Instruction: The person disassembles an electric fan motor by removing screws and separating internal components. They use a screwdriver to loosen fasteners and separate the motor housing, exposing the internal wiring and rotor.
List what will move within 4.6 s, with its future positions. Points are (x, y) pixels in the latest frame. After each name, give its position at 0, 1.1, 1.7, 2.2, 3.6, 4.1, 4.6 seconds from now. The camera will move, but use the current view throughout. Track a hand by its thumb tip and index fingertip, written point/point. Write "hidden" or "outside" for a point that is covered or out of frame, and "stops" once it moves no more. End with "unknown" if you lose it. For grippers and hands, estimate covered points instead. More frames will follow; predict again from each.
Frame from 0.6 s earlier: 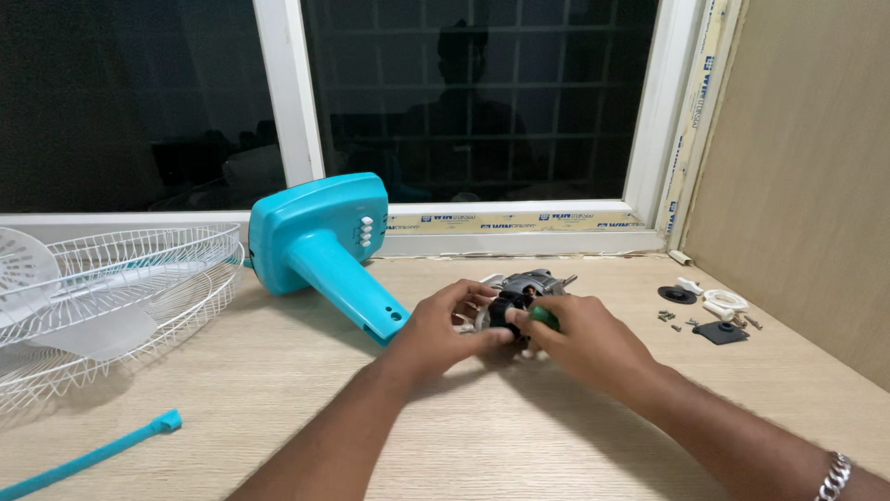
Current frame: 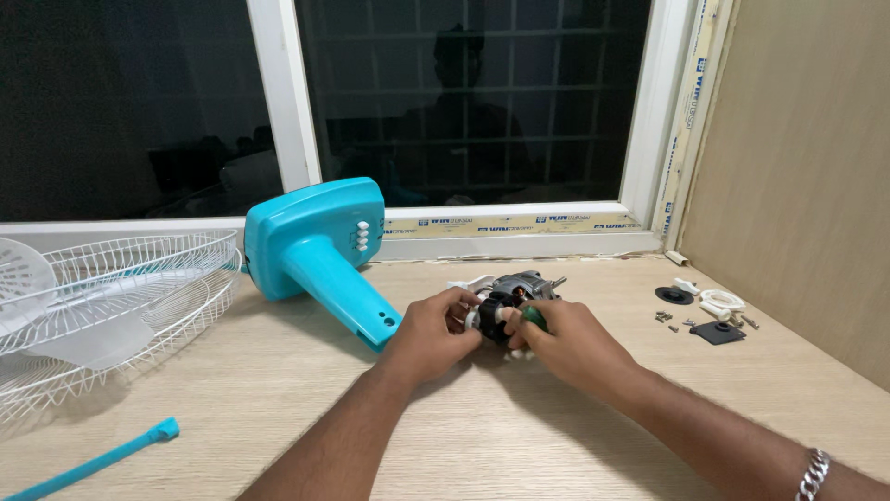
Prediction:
green-handled screwdriver: (533, 319) (549, 313) (664, 247) (641, 264) (632, 260) (731, 273) (736, 295)
white plastic shaft: hidden (507, 310) (605, 245) (593, 269) (596, 260) (730, 364) (730, 364)
small white plastic gear: hidden (499, 307) (511, 301) (524, 302) hidden hidden hidden
left hand: (474, 333)/(477, 305) (468, 315)/(473, 302) (491, 321)/(470, 303) (508, 332)/(518, 302) (519, 311)/(509, 269) (515, 334)/(501, 283) (512, 334)/(500, 283)
right hand: (507, 317)/(515, 343) (520, 314)/(533, 331) (633, 233)/(620, 260) (615, 246)/(613, 278) (602, 261)/(597, 273) (706, 283)/(728, 287) (702, 310)/(719, 316)

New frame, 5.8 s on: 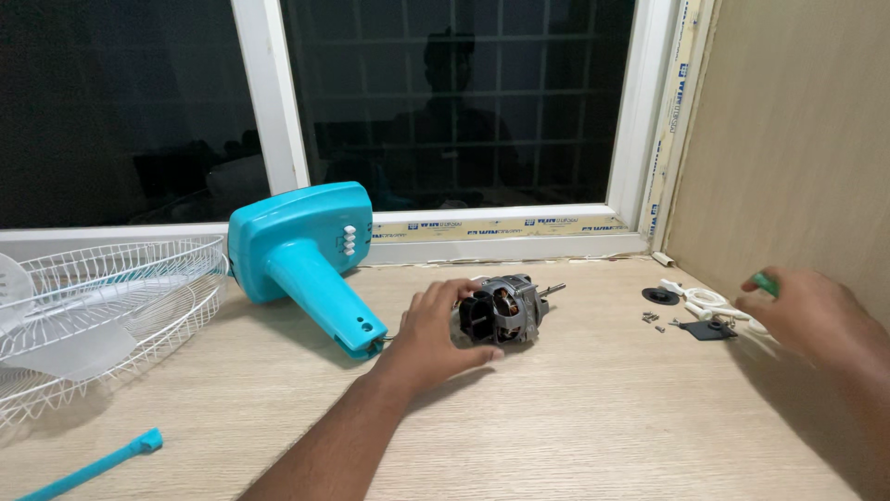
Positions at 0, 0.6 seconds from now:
green-handled screwdriver: (763, 284) (580, 312)
left hand: (502, 366)/(475, 290) (469, 351)/(472, 318)
right hand: (745, 305)/(758, 301) (540, 330)/(549, 303)

